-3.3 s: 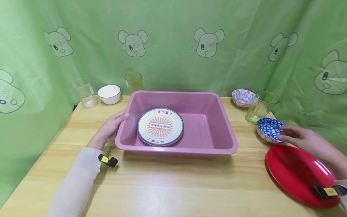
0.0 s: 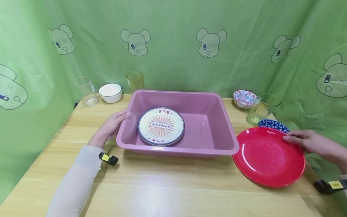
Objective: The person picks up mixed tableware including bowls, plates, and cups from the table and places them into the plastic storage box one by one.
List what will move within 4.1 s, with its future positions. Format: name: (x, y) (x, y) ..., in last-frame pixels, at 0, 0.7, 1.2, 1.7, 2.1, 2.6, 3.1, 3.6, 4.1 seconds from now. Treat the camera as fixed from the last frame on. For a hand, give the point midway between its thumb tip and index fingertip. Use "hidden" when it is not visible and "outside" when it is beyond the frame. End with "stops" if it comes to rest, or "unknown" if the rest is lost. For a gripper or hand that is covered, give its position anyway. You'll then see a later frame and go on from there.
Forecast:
red plate: (269, 157) (265, 140) (265, 123) (266, 106) (260, 100) (246, 95) (234, 90) (225, 87) (212, 84)
left hand: (141, 112) (141, 112) (141, 112) (141, 112) (141, 113) (142, 113) (139, 106) (142, 95) (153, 85)
right hand: (290, 137) (289, 127) (294, 112) (297, 96) (292, 90) (277, 83) (264, 79) (255, 77) (241, 76)

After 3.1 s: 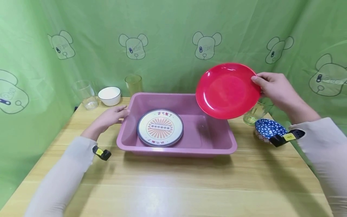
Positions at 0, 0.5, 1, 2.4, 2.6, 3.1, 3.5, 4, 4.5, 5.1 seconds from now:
red plate: (228, 91) (219, 88) (207, 85) (179, 90) (177, 92) (175, 98) (171, 102) (167, 108) (165, 112) (164, 113)
left hand: (138, 108) (141, 97) (150, 87) (166, 83) (166, 85) (166, 89) (162, 91) (158, 95) (157, 98) (158, 101)
right hand: (258, 80) (249, 78) (235, 77) (207, 81) (204, 83) (201, 87) (197, 92) (193, 98) (191, 105) (191, 107)

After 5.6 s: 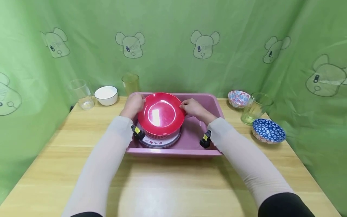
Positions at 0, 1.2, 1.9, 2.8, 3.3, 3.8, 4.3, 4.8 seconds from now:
red plate: (162, 114) (160, 122) (160, 124) (159, 126) stops
left hand: (154, 102) (152, 109) (152, 111) (152, 113) (152, 114) (154, 112) (157, 107) (154, 103)
right hand: (188, 108) (186, 115) (185, 118) (184, 121) (184, 120) (185, 119) (190, 112) (199, 106)

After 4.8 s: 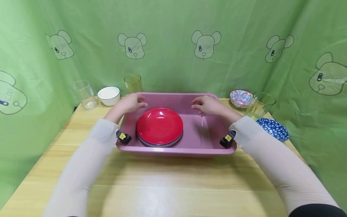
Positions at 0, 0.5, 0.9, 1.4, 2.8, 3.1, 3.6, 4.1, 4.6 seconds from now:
amber translucent cup: (133, 85) (133, 85) (133, 85) (133, 85) (135, 86) (135, 86) (129, 89) (123, 86) (122, 76)
left hand: (155, 102) (147, 97) (138, 92) (133, 88) (139, 78) (141, 78) (136, 82) (129, 74) (127, 62)
right hand: (200, 106) (211, 101) (222, 101) (228, 105) (229, 111) stops

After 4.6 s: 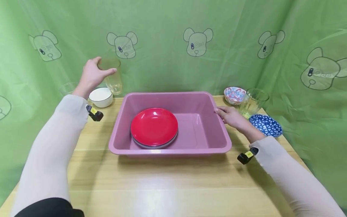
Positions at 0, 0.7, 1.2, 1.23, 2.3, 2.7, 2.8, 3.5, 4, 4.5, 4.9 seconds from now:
amber translucent cup: (112, 77) (127, 71) (144, 75) (145, 76) (171, 86) (176, 89) (177, 89) (179, 94) (180, 100) (182, 106) (183, 107)
left hand: (117, 63) (131, 57) (148, 62) (149, 62) (177, 71) (182, 73) (183, 73) (184, 83) (187, 90) (188, 97) (188, 98)
right hand: (222, 109) (219, 92) (213, 84) (213, 83) (188, 79) (188, 82) (188, 82) (191, 88) (193, 94) (193, 102) (194, 102)

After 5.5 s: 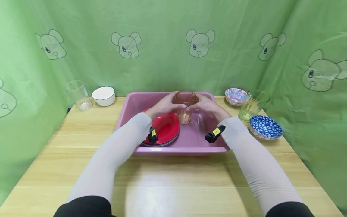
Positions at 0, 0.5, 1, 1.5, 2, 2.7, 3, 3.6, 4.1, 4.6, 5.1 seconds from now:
left hand: (191, 98) (190, 100) (177, 92) (158, 86) (134, 87) (109, 89) (99, 90) (85, 91) (82, 93) (83, 89) (83, 92)
right hand: (195, 103) (196, 104) (204, 99) (209, 98) (220, 100) (222, 107) stops

